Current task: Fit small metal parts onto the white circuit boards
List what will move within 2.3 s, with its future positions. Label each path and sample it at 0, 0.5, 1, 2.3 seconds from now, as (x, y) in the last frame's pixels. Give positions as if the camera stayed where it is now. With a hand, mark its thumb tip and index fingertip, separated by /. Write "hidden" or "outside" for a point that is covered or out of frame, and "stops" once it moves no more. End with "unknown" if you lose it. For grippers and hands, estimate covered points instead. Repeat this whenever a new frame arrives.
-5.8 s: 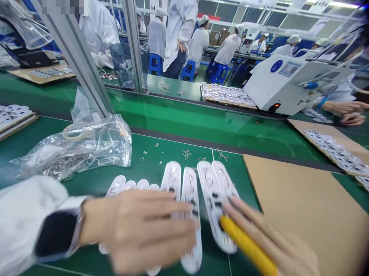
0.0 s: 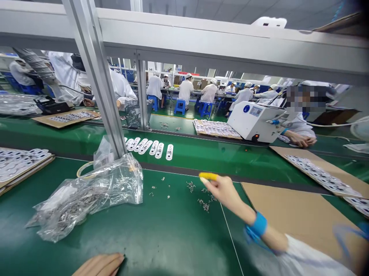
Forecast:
right hand: (201, 178)/(209, 195) (211, 224)/(208, 217) (242, 242)/(229, 229) (239, 245)/(234, 221)

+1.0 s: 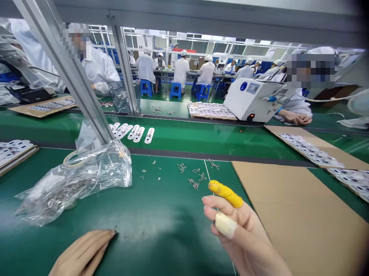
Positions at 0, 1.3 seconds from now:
right hand: (216, 215)/(207, 203) (212, 218)/(212, 196)

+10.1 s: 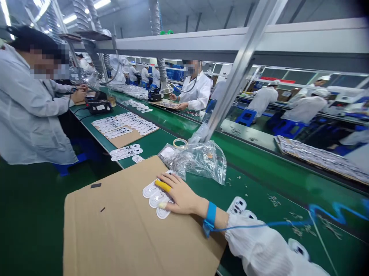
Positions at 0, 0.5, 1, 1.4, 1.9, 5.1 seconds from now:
brown cardboard sheet: hidden hidden (135, 152) (191, 83) (181, 94) hidden
three white oval circuit boards: (160, 195) (213, 213) (217, 211) stops
right hand: (159, 208)/(155, 184) (213, 227)/(202, 198) (218, 166)/(187, 160) (248, 102)/(246, 94) (228, 110)/(229, 102) unknown

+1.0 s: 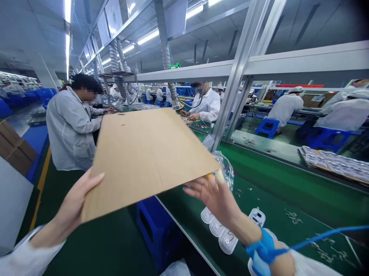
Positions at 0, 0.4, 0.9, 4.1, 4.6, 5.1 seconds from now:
brown cardboard sheet: (147, 157) (187, 108) (181, 115) hidden hidden hidden
white oval circuit board: hidden hidden hidden hidden (210, 193) (204, 198)
left hand: (95, 169)/(107, 174) (144, 158)/(145, 152) (134, 173)/(138, 166) unknown
right hand: (209, 168)/(187, 165) (230, 119)/(227, 113) (218, 124)/(217, 119) unknown

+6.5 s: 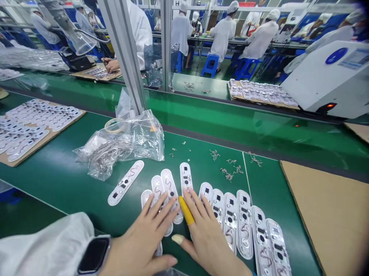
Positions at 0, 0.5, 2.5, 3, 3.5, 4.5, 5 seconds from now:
three white oval circuit boards: (160, 201) (155, 196) (149, 196) stops
white oval circuit board: (186, 184) (181, 196) (167, 209) stops
white oval circuit board: (205, 198) (205, 198) (196, 227) (192, 212) stops
white oval circuit board: (217, 211) (217, 211) (211, 230) (209, 217) stops
large clear bag of metal parts: (120, 146) (120, 146) (120, 146) (120, 146) (85, 140) (72, 133) (65, 129)
small clear bag of metal parts: hidden hidden hidden (149, 138) (130, 137) (87, 135) (146, 114)
left hand: (167, 248)/(181, 209) (157, 231)/(176, 206) unknown
right hand: (175, 231)/(177, 199) (166, 248)/(171, 215) (206, 223)/(199, 198) (152, 138)/(152, 137) (25, 126)/outside (101, 127)/(93, 129) (170, 105)/(157, 104)

